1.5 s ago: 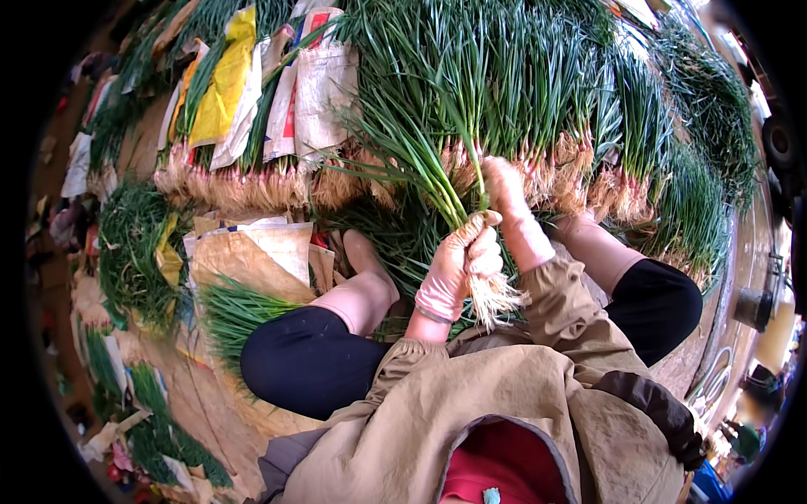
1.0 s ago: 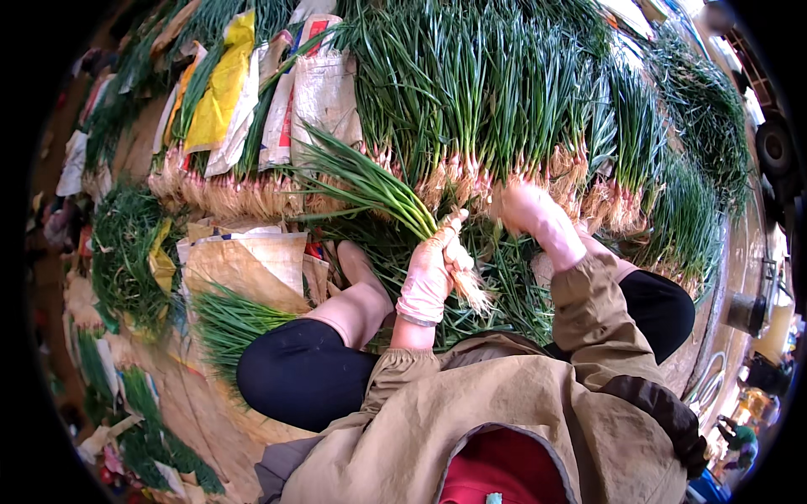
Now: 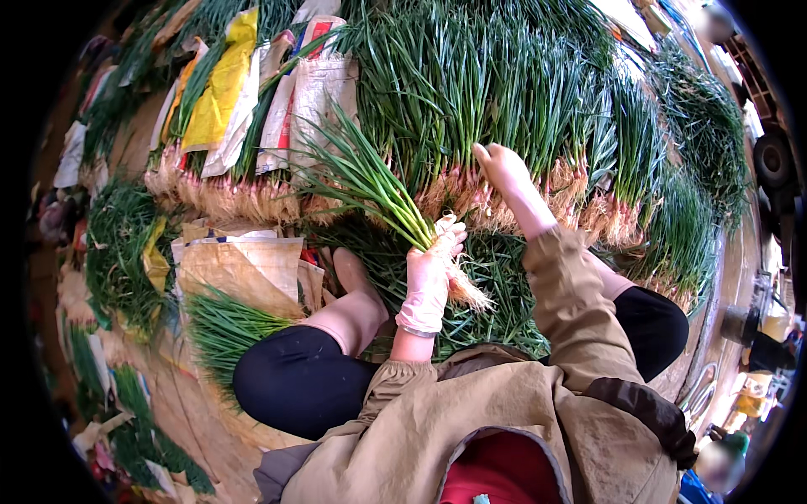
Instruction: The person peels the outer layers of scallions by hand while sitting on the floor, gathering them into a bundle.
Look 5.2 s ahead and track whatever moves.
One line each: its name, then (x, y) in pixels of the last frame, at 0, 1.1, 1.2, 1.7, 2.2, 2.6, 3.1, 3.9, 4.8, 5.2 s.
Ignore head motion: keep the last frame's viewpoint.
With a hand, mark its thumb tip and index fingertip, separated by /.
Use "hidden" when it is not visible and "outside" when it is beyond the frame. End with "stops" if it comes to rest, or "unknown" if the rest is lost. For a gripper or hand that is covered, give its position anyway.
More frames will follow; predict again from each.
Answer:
bundle of scallions: (398, 212) (400, 220) (411, 213) (420, 220) (396, 212) (411, 216) (426, 218) (429, 214) (421, 220) (418, 218)
single scallion: hidden hidden hidden hidden (472, 132) (463, 187) (475, 180) hidden hidden hidden
left hand: (447, 232)/(449, 219) (439, 239)/(459, 226) (451, 239)/(464, 227) (462, 248)/(482, 254) (450, 234)/(457, 223) (467, 236)/(468, 245) (463, 243)/(476, 243) (466, 257)/(475, 242) (470, 245)/(471, 237) (466, 249)/(466, 242)
right hand: (475, 154)/(485, 172) (490, 289)/(494, 287) (486, 251)/(500, 254) (459, 222)/(452, 223) (463, 158)/(480, 169) (462, 215)/(455, 220) (475, 195)/(461, 204) (454, 152)/(464, 155) (478, 224)/(469, 212) (462, 212)/(466, 206)

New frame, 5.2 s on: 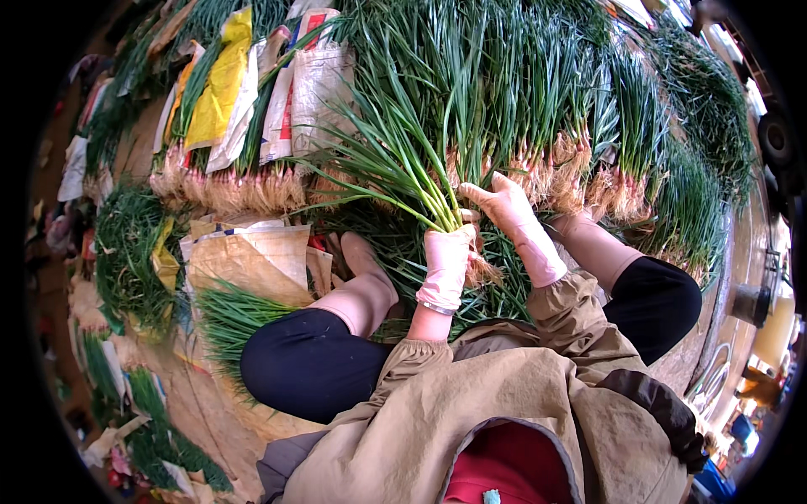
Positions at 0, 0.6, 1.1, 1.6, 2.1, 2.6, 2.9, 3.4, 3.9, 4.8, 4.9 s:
bundle of scallions: (424, 195) (421, 195) (424, 196) (430, 193) (429, 193) (430, 188) (398, 191) (387, 198) (422, 196) stops
single scallion: hidden hidden hidden hidden hidden hidden hidden (463, 106) (473, 166) hidden hidden
left hand: (473, 224)/(473, 217) (472, 219)/(470, 213) (470, 224)/(470, 216) (471, 219)/(476, 211) (462, 212)/(476, 219) (473, 219)/(474, 210) (450, 207)/(448, 199) (439, 207)/(440, 200) (469, 216)/(468, 213) (473, 208)/(475, 207) (469, 209)/(472, 208)
right hand: (467, 187)/(471, 182) (481, 186)/(481, 186) (480, 230)/(482, 231) (496, 171)/(493, 176) (490, 161)/(493, 167) (588, 167)/(575, 167) (705, 202)/(707, 203) (465, 131)/(464, 140) (516, 167)/(515, 177) (481, 174)/(471, 179) (484, 174)/(475, 179)

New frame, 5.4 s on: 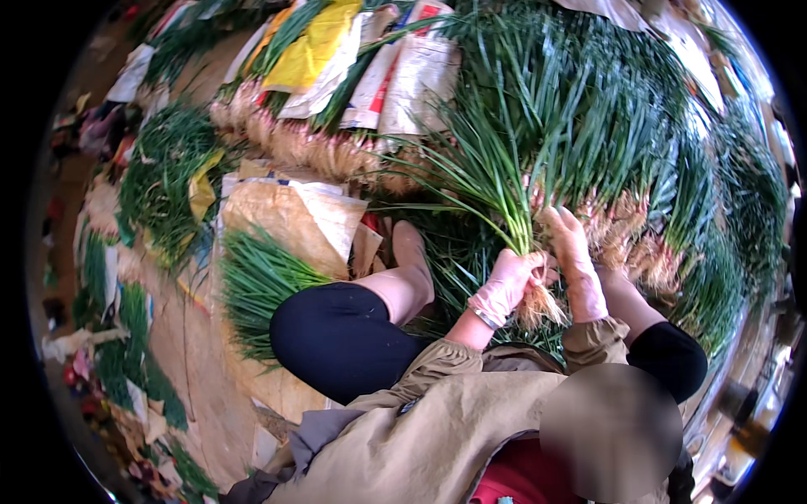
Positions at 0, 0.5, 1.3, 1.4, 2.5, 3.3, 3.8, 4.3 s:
bundle of scallions: (508, 214) (452, 199) (450, 201) (446, 202) (479, 209) (504, 207) (521, 210) (484, 196)
single scallion: hidden hidden hidden hidden (528, 185) (548, 186) (557, 187) hidden
left hand: (543, 251)/(545, 260) (491, 221)/(502, 201) (502, 225)/(499, 217) (503, 226)/(499, 218) (527, 243)/(528, 240) (530, 253)/(530, 244) (541, 240)/(550, 235) (510, 227)/(512, 222)
right hand: (549, 209)/(540, 215) (533, 294)/(533, 293) (523, 241)/(529, 244) (523, 208)/(529, 217) (532, 218)/(523, 212) (535, 203)/(534, 208) (536, 240)/(535, 243) (676, 223)/(672, 222)

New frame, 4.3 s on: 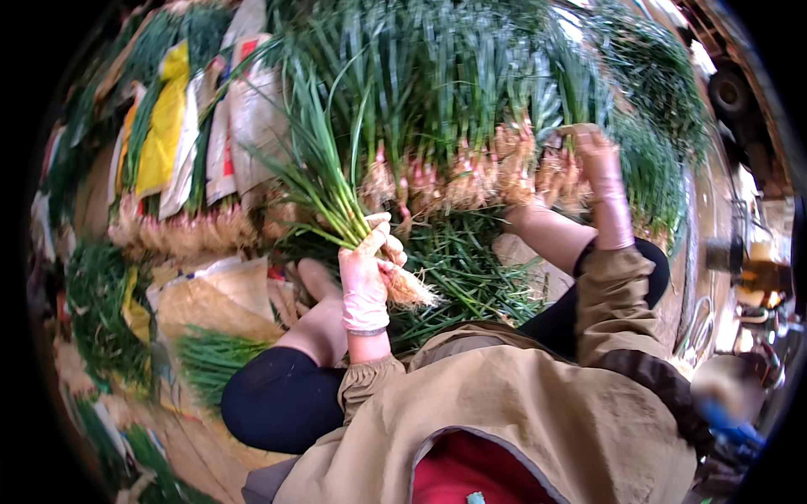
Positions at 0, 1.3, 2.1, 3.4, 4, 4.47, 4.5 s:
bundle of scallions: (340, 212) (338, 226) (351, 220) (313, 234) (354, 219) (347, 216) (348, 216)
left hand: (379, 228)/(381, 220) (370, 233)/(380, 219) (405, 232)/(402, 224) (358, 228)/(356, 220) (406, 234)/(404, 228) (390, 227)/(399, 229) (387, 226)/(398, 228)
right hand: (566, 129)/(563, 130) (443, 255)/(451, 248) (394, 198)/(395, 199) (399, 201)/(418, 208) (394, 192)/(391, 201) (375, 184)/(378, 187) (377, 178)/(376, 188)

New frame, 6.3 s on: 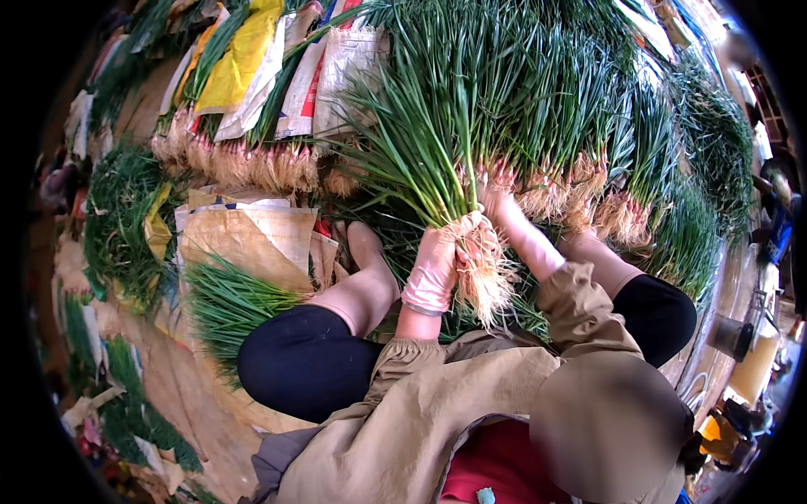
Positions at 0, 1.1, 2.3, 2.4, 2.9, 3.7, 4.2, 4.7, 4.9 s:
bundle of scallions: (439, 195) (391, 199) (402, 191) (380, 193) (389, 198) (402, 199) (418, 200) stops
single scallion: hidden hidden hidden hidden hidden (488, 150) (471, 165) stops
left hand: (472, 216)/(477, 213) (443, 213)/(441, 205) (445, 213)/(450, 200) (422, 214)/(421, 197) (436, 209)/(433, 205) (455, 216)/(449, 210) (463, 221)/(460, 216) stops
right hand: (492, 207)/(485, 195) (477, 147)/(482, 149) (458, 214)/(463, 214) (454, 240)/(459, 241) (465, 156)/(458, 159) (471, 172)/(466, 174) (456, 187)/(449, 190) (462, 178)/(453, 182) (467, 175)/(458, 184)

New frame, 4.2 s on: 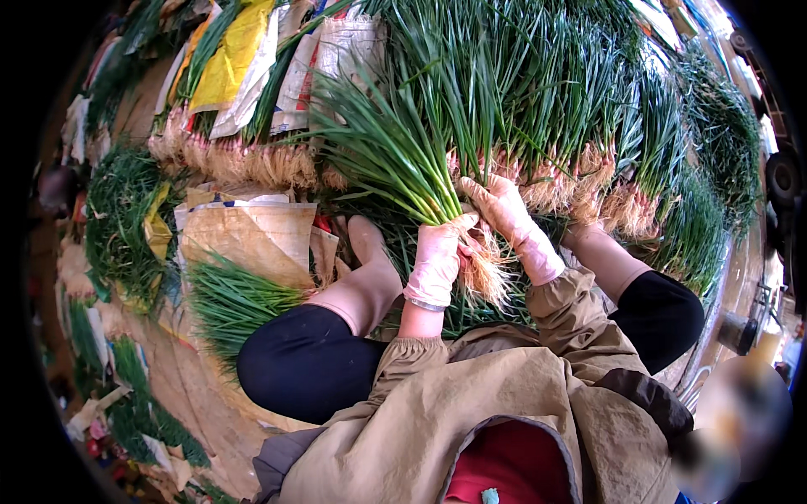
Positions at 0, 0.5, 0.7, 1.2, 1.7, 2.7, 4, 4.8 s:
bundle of scallions: (426, 193) (432, 193) (429, 192) (432, 193) (431, 193) (398, 187) (416, 195) (377, 188)
left hand: (473, 215)/(469, 210) (470, 222)/(471, 214) (470, 217)/(470, 210) (476, 222)/(475, 214) (475, 225)/(470, 220) (440, 215)/(441, 207) (468, 217)/(465, 214) (432, 203)/(429, 194)
right hand: (465, 180)/(458, 183) (472, 171)/(462, 174) (476, 168)/(467, 177) (487, 167)/(477, 180) (473, 171)/(473, 167) (534, 145)/(547, 138) (473, 204)/(481, 203) (460, 176)/(473, 184)

